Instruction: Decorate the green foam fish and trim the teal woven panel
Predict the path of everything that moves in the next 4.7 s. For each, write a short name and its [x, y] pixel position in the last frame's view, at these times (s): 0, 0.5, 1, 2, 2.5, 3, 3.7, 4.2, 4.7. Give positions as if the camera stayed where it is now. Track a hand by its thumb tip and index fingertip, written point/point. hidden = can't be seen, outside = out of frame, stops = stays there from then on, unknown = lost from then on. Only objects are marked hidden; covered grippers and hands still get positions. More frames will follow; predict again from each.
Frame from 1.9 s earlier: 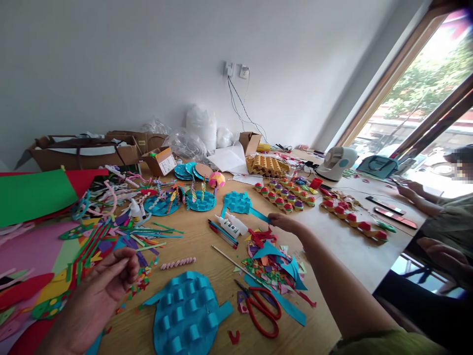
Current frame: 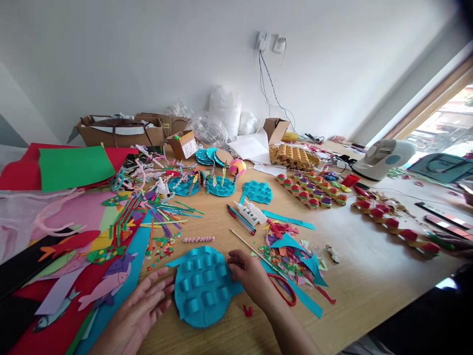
large teal woven panel: [203, 286] [196, 290] [190, 277] [163, 260] [156, 241] [156, 234] [175, 248] [184, 268] [182, 274]
red-handled scissors: [281, 288] [281, 288] [281, 288] [281, 288] [281, 288] [276, 294] [240, 227] [212, 215] [207, 220]
pink twisted pipe cleaner: [199, 239] [199, 239] [199, 239] [226, 217] [229, 224] [229, 224] [229, 224] hidden hidden
left hand: [165, 286]/[169, 269] [169, 281]/[173, 272] [166, 281]/[169, 257] [135, 268]/[141, 248] [127, 252]/[134, 233] [128, 245]/[133, 224] [147, 249]/[151, 232] [160, 255]/[165, 237] [158, 251]/[166, 237]
right hand: [231, 267]/[225, 256] [225, 271]/[225, 257] [219, 266]/[222, 252] [232, 225]/[234, 228] [275, 277]/[273, 275] [283, 288]/[281, 291] [233, 227]/[235, 228] [205, 223]/[211, 223] [205, 233]/[209, 229]

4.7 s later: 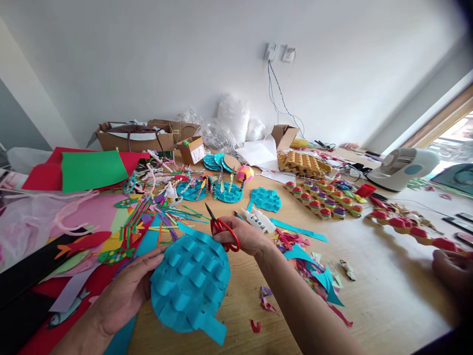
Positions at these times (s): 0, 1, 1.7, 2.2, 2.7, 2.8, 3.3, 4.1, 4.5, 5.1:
large teal woven panel: [190, 282] [192, 247] [197, 233] [194, 228] [195, 230] [193, 233] [165, 232] [167, 229] [160, 227] [165, 233]
red-handled scissors: [221, 230] [232, 234] [234, 220] [232, 223] [235, 230] [236, 231] [242, 230] [236, 227] [229, 237] [243, 257]
left hand: [166, 256]/[174, 242] [159, 258]/[155, 248] [164, 247]/[174, 240] [158, 240]/[155, 223] [156, 235]/[161, 221] [161, 238]/[159, 222] [152, 254]/[154, 241] [170, 271]/[170, 255] [173, 261]/[164, 261] [174, 264]/[168, 264]
right hand: [214, 241]/[217, 237] [223, 227]/[225, 229] [228, 217]/[230, 219] [226, 217]/[229, 220] [227, 221]/[230, 223] [227, 221]/[229, 224] [222, 228]/[224, 226] [210, 230]/[218, 224] [206, 235]/[214, 233] [219, 251]/[225, 255]

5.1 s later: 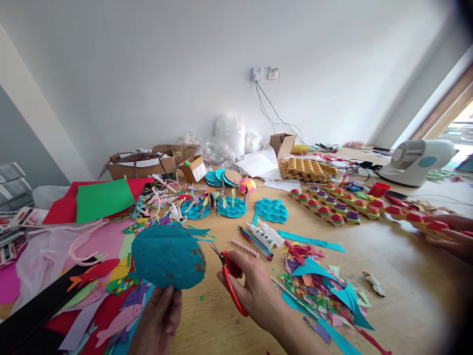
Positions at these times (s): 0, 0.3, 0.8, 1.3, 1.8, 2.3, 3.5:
large teal woven panel: [168, 256] [168, 258] [164, 261] [166, 265] [169, 267] [168, 267] [177, 274]
red-handled scissors: [230, 277] [228, 275] [219, 278] [214, 282] [215, 285] [220, 289] [218, 285]
left hand: [177, 290]/[172, 290] [178, 291]/[173, 291] [176, 292]/[173, 294] [179, 296]/[176, 298] [181, 299]/[178, 302] [181, 297]/[176, 298] [184, 299]/[183, 297]
right hand: [221, 272]/[227, 277] [221, 273]/[225, 267] [213, 273]/[221, 279] [208, 279]/[212, 278] [212, 281]/[218, 288] [211, 285]/[219, 288] [212, 281]/[221, 285]

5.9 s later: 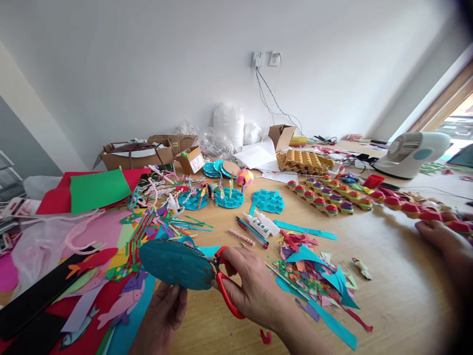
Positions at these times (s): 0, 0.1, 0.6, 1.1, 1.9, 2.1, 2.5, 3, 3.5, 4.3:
large teal woven panel: hidden [176, 265] [179, 265] [179, 265] [178, 265] [175, 264] [157, 251] [168, 256] [179, 256] [189, 260]
red-handled scissors: [223, 276] [223, 277] [222, 277] [224, 277] [227, 276] [229, 281] [251, 305] [269, 279] [233, 261] [237, 256]
right hand: [218, 275]/[221, 271] [217, 275]/[220, 272] [219, 274]/[224, 277] [219, 275]/[220, 272] [224, 273]/[231, 281] [224, 276]/[231, 280] [253, 306]/[257, 317] [248, 288]/[256, 283] [220, 261]/[222, 261] [226, 258]/[226, 259]

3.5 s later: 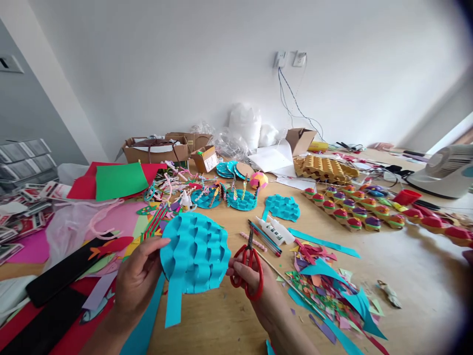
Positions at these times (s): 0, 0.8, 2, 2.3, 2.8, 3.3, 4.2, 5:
large teal woven panel: [194, 252] [205, 258] [198, 257] [199, 261] [200, 265] [199, 265] [201, 273] [201, 275]
red-handled scissors: [248, 265] [254, 260] [256, 267] [249, 266] [246, 268] [246, 272] [246, 278] [246, 278]
left hand: [164, 253]/[167, 242] [171, 256]/[183, 249] [175, 246]/[175, 240] [174, 250]/[174, 244] [174, 256]/[175, 248] [175, 255]/[174, 251] [176, 261]/[177, 255] [174, 262]/[177, 258]
right hand: [234, 263]/[236, 264] [241, 261]/[240, 262] [249, 264]/[249, 265] [242, 265]/[238, 257] [237, 268]/[236, 260] [238, 271]/[239, 265] [239, 278]/[241, 274] [241, 278]/[245, 281]

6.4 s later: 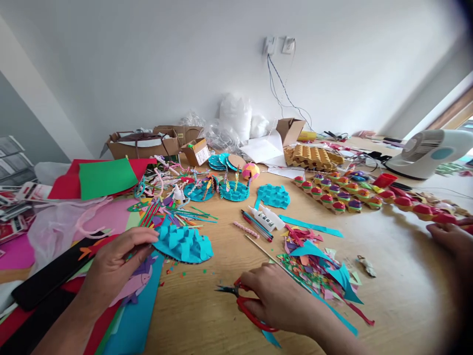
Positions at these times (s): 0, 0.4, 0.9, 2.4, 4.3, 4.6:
large teal woven panel: [183, 244] [175, 229] hidden [217, 250] hidden hidden
red-handled scissors: [246, 300] [262, 313] [224, 348] [241, 311] hidden hidden
left hand: [152, 247]/[158, 242] [146, 241]/[151, 233] unknown
right hand: [249, 299]/[250, 299] [261, 305]/[265, 308] outside/[232, 335] [249, 247]/[247, 256] unknown

